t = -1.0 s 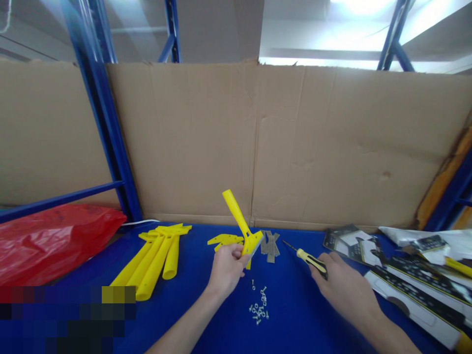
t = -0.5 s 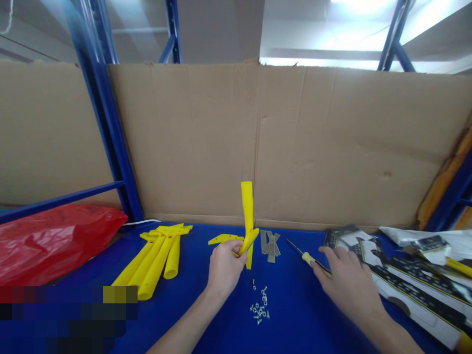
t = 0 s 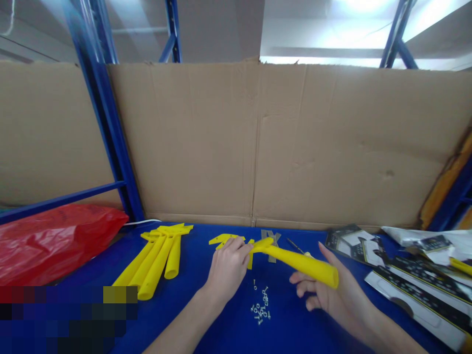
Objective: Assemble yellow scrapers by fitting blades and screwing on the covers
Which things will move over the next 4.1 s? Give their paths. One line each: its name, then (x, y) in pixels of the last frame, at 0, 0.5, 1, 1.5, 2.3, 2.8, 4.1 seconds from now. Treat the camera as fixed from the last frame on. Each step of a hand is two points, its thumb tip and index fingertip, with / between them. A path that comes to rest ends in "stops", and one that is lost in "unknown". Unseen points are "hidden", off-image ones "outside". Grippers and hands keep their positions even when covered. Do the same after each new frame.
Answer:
yellow scraper with blade and cover: (284, 257) (288, 278) (288, 278) (288, 276) (285, 284) (284, 290) (286, 284)
left hand: (244, 252)/(252, 248) (250, 257)/(255, 257) (255, 288)/(259, 291) (252, 286)/(259, 289) (254, 252)/(257, 256) (259, 254)/(261, 259) (267, 277)/(267, 245)
right hand: (311, 242)/(288, 257) (292, 279)/(283, 265) (292, 279)/(283, 265) (292, 280)/(283, 266) (288, 288)/(279, 274) (286, 292)/(276, 278) (290, 288)/(277, 272)

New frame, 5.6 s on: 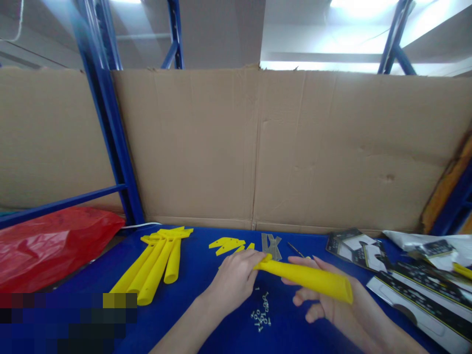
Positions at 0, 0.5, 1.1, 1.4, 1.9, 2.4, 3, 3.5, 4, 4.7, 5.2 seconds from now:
yellow scraper with blade and cover: (286, 271) (251, 233) (246, 237) (249, 240) (257, 243) (263, 246) (265, 246) (262, 245) (256, 242) (248, 240) (248, 240)
yellow and black screwdriver: (305, 258) (305, 258) (305, 258) (305, 258) (305, 258) (305, 258) (305, 258) (305, 258) (318, 271) (307, 249) (304, 253)
small metal screw: hidden (265, 294) (265, 294) (268, 294) hidden hidden hidden (273, 272) (268, 266) (260, 260) (262, 258)
left hand: (253, 267)/(269, 256) (257, 259)/(261, 253) (257, 264)/(260, 259) (259, 266)/(262, 261) (268, 276)/(270, 267) (273, 280)/(275, 276) (275, 282)/(277, 277) (275, 278)/(275, 273) (267, 272)/(265, 266) (263, 264)/(264, 260) (264, 264)/(266, 259)
right hand: (311, 256)/(287, 261) (280, 285)/(273, 276) (274, 293)/(263, 299) (274, 293)/(270, 302) (276, 267)/(274, 276) (276, 270)/(272, 278) (276, 271)/(274, 272) (281, 262)/(280, 263) (328, 282)/(318, 262) (319, 245)/(318, 239) (313, 252)/(311, 246)

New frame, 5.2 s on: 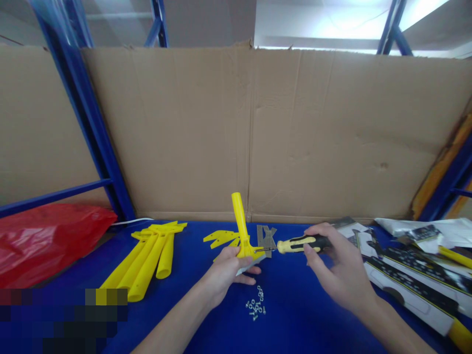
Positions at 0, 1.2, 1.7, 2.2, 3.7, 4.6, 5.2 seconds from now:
yellow and black screwdriver: (296, 244) (290, 249) (291, 251) (292, 252) (289, 252) stops
left hand: (259, 255)/(261, 251) (254, 259)/(256, 252) (254, 259)/(256, 253) (255, 259)/(256, 252) (251, 259)/(255, 252) stops
right hand: (307, 242)/(305, 236) (301, 251)/(294, 237) (300, 251)/(295, 234) (298, 244)/(296, 232) (299, 255)/(290, 235) stops

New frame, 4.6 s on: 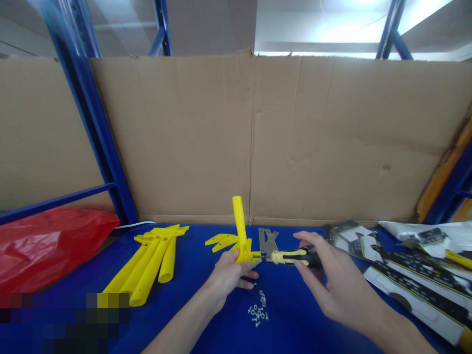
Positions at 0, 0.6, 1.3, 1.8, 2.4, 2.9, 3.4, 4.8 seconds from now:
right hand: (302, 259)/(294, 239) (300, 257)/(294, 237) (302, 253)/(296, 234) (299, 262)/(291, 244) (302, 261)/(294, 241) (302, 265)/(284, 259) (297, 261)/(293, 252) (297, 257)/(287, 265)

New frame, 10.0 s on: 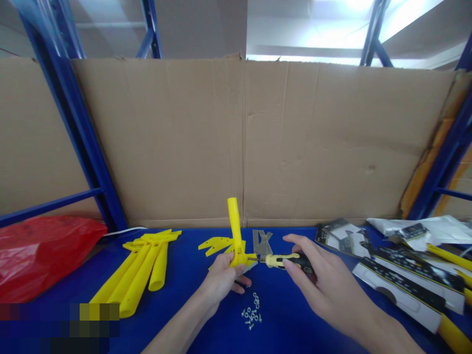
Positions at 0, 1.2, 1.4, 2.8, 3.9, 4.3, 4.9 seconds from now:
right hand: (291, 259)/(283, 240) (289, 260)/(281, 247) (291, 270)/(276, 252) (296, 268)/(281, 250) (289, 269)/(279, 261) (290, 275)/(276, 257) (289, 267)/(280, 266)

